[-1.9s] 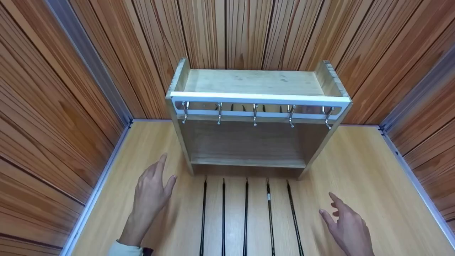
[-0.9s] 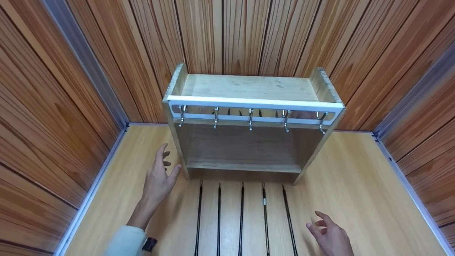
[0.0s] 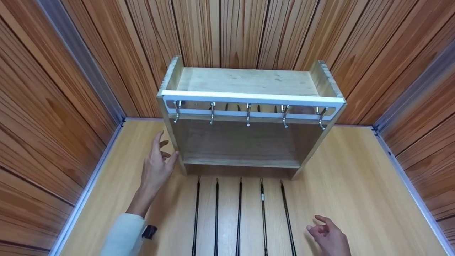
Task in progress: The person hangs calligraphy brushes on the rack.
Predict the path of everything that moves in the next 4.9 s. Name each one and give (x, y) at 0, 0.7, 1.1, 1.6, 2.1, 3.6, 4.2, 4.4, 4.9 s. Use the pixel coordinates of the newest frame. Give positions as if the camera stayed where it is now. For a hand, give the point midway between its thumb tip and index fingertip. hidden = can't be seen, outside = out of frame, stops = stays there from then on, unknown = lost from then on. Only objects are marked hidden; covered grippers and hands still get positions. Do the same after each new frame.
left hand: (173, 142) (175, 136) (176, 135) (176, 131) stops
right hand: (316, 223) (317, 223) (315, 225) (306, 228) (302, 229) (291, 231) (292, 231) (293, 232) (296, 233)

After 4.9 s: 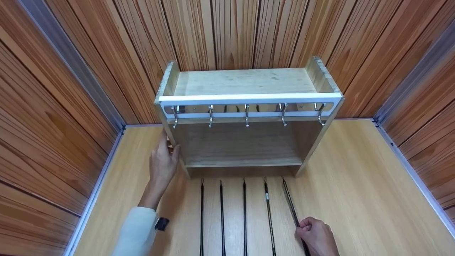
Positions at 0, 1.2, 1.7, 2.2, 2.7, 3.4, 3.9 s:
dark calligraphy brush: (296, 219) (307, 206) (310, 199) (313, 189) (317, 183) (318, 176) (319, 174)
right hand: (302, 230) (310, 214) (313, 208) (317, 200) (320, 195) (321, 190) (321, 188)

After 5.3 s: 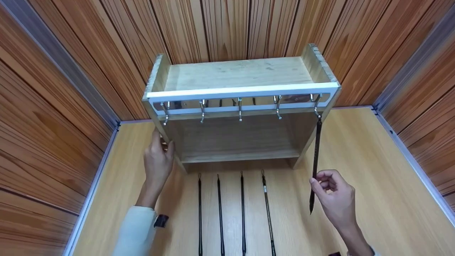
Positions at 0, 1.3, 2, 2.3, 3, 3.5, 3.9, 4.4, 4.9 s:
dark calligraphy brush: (315, 166) (312, 158) (307, 152) (302, 143) stops
right hand: (317, 179) (314, 172) (307, 165) (306, 165) (296, 172) (295, 176) (294, 178) (300, 181) (305, 186)

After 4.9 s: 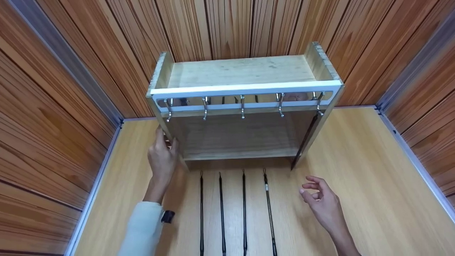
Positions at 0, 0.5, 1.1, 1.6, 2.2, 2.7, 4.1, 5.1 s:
right hand: (306, 184) (309, 189) (308, 198) (303, 203) (295, 210) (288, 213) (274, 218) (274, 223)

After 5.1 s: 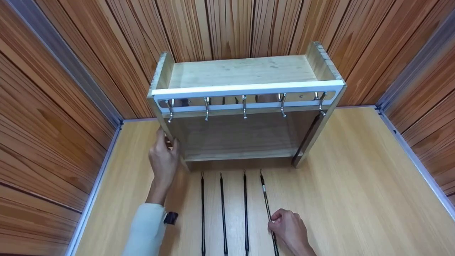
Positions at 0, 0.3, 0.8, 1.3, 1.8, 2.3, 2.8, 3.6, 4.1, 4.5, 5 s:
brown calligraphy brush with white label: (269, 213) (269, 213) (267, 214) (270, 215) (274, 208) (274, 203) (278, 198) (280, 193) (281, 187) (283, 182) (285, 177)
right hand: (276, 223) (276, 224) (276, 225) (277, 223) (278, 215) (278, 211) (283, 206) (286, 201) (286, 197) (288, 193) (290, 190)

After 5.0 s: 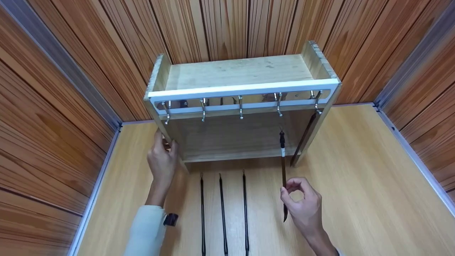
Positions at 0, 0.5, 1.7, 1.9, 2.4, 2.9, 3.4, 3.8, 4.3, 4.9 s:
brown calligraphy brush with white label: (284, 176) (285, 170) (281, 164) (280, 163) (280, 160) (278, 157) (277, 155) (271, 142) stops
right hand: (289, 188) (290, 182) (285, 176) (284, 176) (284, 172) (282, 170) (281, 169) (280, 170) (285, 168) (293, 167)

